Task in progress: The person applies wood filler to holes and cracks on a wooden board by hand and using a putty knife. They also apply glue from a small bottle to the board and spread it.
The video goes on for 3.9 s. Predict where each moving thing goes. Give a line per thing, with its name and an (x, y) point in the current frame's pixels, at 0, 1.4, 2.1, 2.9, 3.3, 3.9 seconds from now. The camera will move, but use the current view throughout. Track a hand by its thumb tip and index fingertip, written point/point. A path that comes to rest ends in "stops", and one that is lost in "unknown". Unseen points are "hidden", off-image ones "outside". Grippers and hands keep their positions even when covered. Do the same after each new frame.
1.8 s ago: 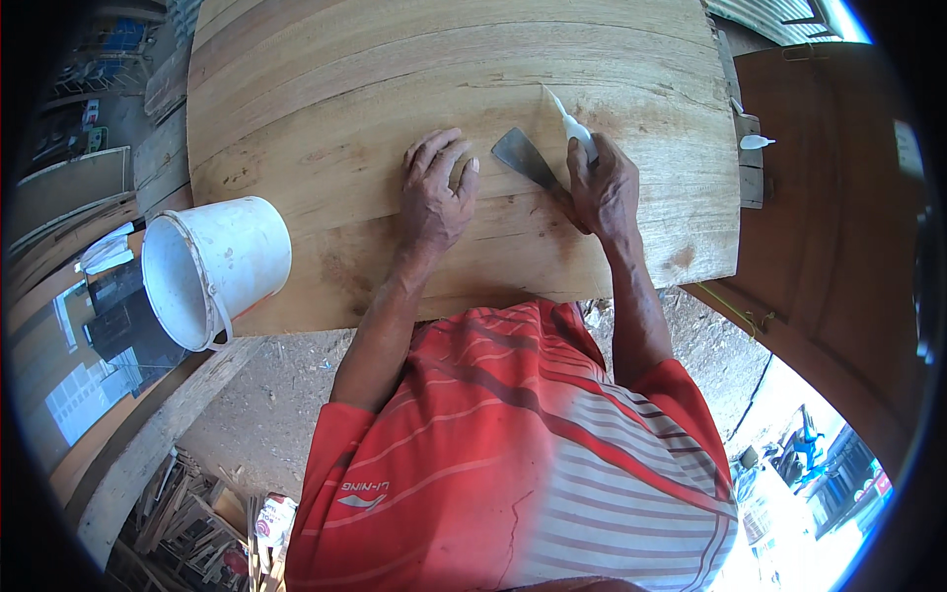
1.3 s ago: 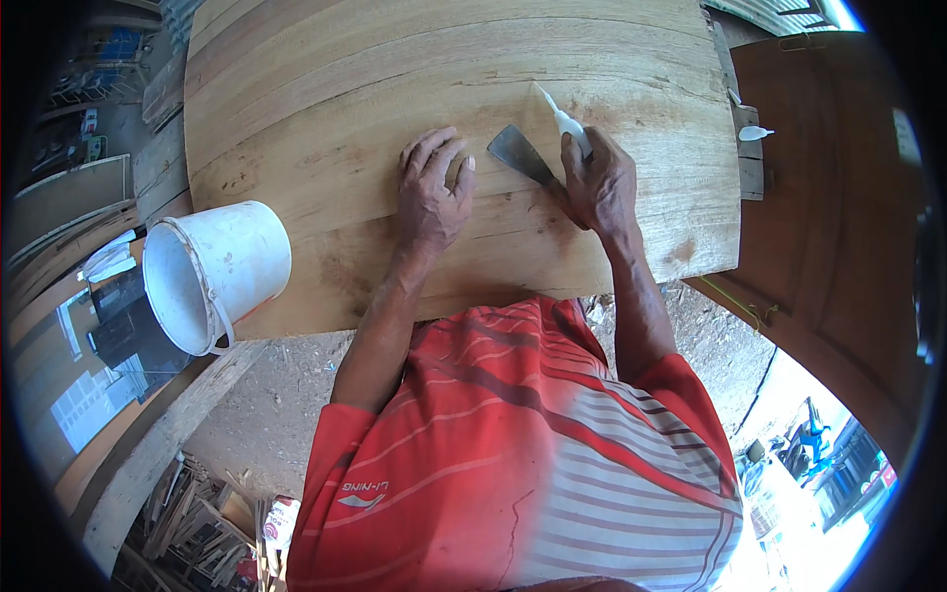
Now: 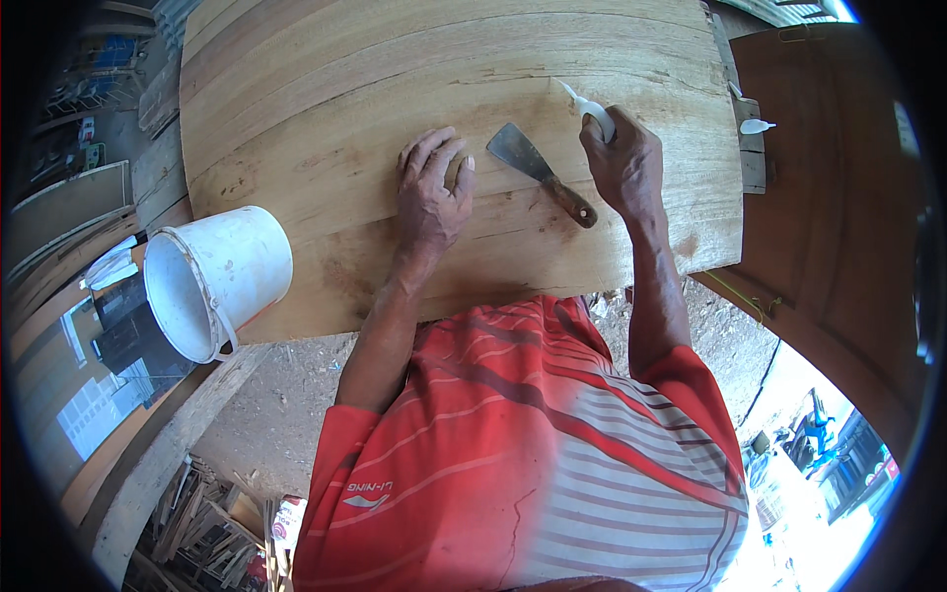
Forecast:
small white glue bottle: (595, 115) (581, 94) (603, 97) (549, 98) (533, 99) (532, 98)
right hand: (584, 122)/(599, 134) (567, 99)/(578, 104) (588, 98)/(602, 107) (536, 105)/(548, 106) (523, 107)/(534, 110) (521, 104)/(536, 106)

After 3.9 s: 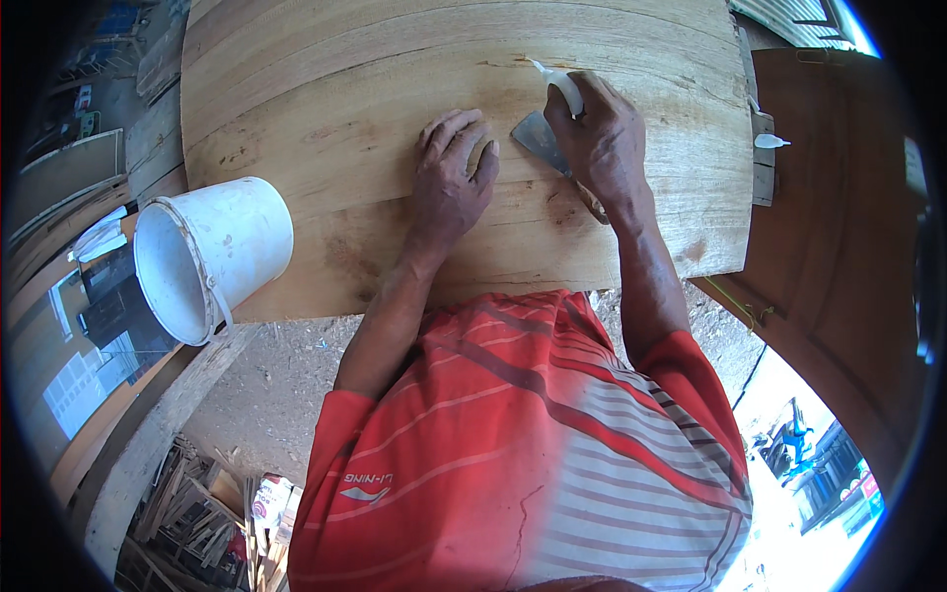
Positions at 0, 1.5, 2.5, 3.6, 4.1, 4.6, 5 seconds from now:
small white glue bottle: (564, 89) (543, 100) (625, 109) (632, 104) (645, 106) (660, 110) (670, 112)
right hand: (553, 93)/(567, 97) (530, 107)/(546, 105) (611, 111)/(620, 113) (618, 104)/(627, 111) (630, 104)/(640, 113) (647, 105)/(656, 115) (658, 107)/(666, 115)

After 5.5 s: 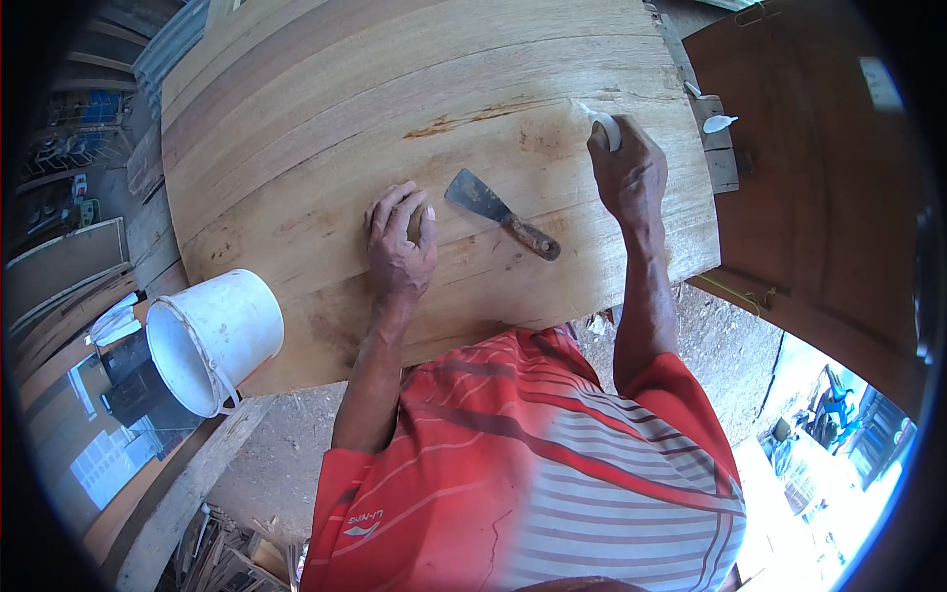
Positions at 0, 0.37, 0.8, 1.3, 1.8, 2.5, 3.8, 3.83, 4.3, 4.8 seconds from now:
small white glue bottle: (605, 127) (606, 127) (593, 129) (607, 129) (617, 128) (630, 128) (652, 124) stops
right hand: (595, 130)/(603, 124) (591, 128)/(600, 130) (581, 130)/(592, 135) (595, 129)/(602, 126) (604, 126)/(614, 133) (618, 126)/(626, 133) (644, 121)/(647, 124) stops

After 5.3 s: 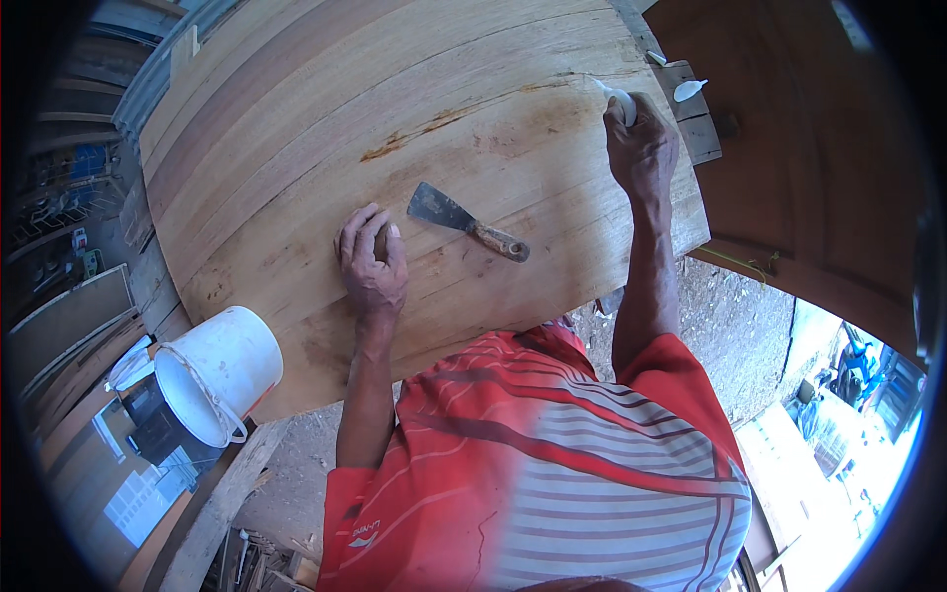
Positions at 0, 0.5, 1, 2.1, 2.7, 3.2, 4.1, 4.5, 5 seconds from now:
small white glue bottle: (623, 105) (630, 105) (636, 107) (642, 103) (596, 130) (514, 209) (531, 282) (510, 325) (508, 340)
right hand: (610, 100)/(618, 106) (618, 101)/(625, 110) (625, 102)/(633, 112) (631, 98)/(640, 104) (601, 131)/(586, 125) (528, 229)/(514, 215) (535, 277)/(533, 271) (512, 312)/(512, 310) (506, 318)/(509, 316)

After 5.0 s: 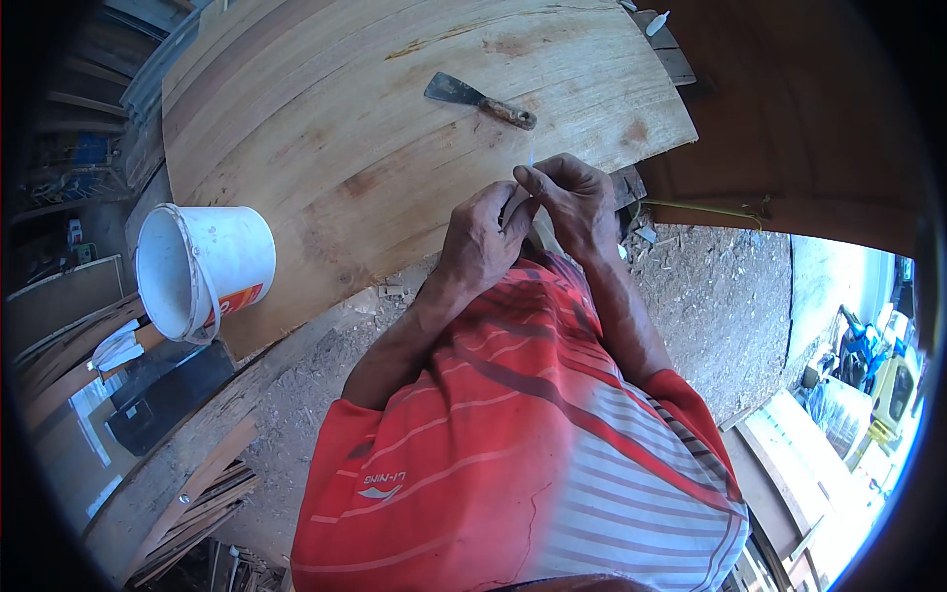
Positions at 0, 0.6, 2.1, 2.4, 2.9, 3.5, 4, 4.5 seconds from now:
small white glue bottle: (522, 204) (532, 218) (446, 248) (445, 244) (442, 221) (412, 196) (430, 153) (657, 109)
putty knife with wooden handle: (479, 101) (479, 101) (479, 243) (478, 236) (491, 189) (490, 151) (525, 101) (525, 101)
left hand: (533, 206)/(524, 205) (539, 205)/(537, 215) (474, 260)/(466, 227) (467, 247)/(467, 230) (456, 220)/(460, 228) (421, 189)/(417, 181) (423, 150)/(407, 135) (621, 85)/(601, 64)
right hand: (520, 170)/(522, 180) (535, 172)/(533, 183) (507, 256)/(498, 231) (502, 255)/(499, 225) (510, 210)/(510, 189) (498, 175)/(500, 154) (498, 167)/(498, 138) (665, 119)/(654, 113)

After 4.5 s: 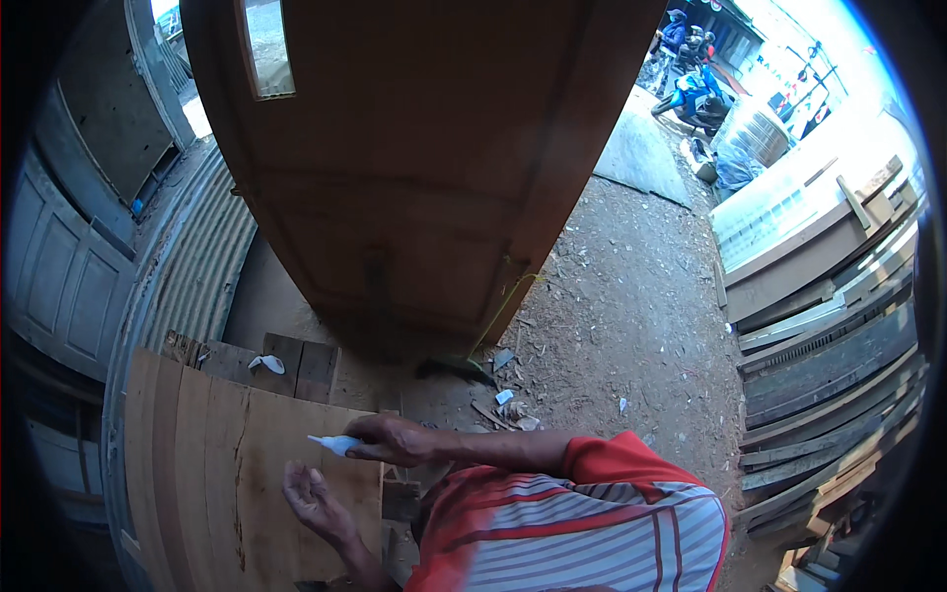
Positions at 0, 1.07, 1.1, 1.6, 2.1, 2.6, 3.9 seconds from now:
small white glue bottle: (342, 445) (412, 337) (414, 337) (378, 342) (368, 323) (381, 299) (346, 321)
left hand: (310, 471)/(291, 462) outside outside outside (188, 373)/(190, 373) (204, 368)/(204, 364) (267, 391)/(262, 389)
right hand: (351, 452)/(347, 439) (411, 345)/(414, 344) (416, 339)/(418, 339) (379, 344)/(383, 343) (368, 325)/(374, 325) (382, 301)/(387, 305) (348, 323)/(353, 325)

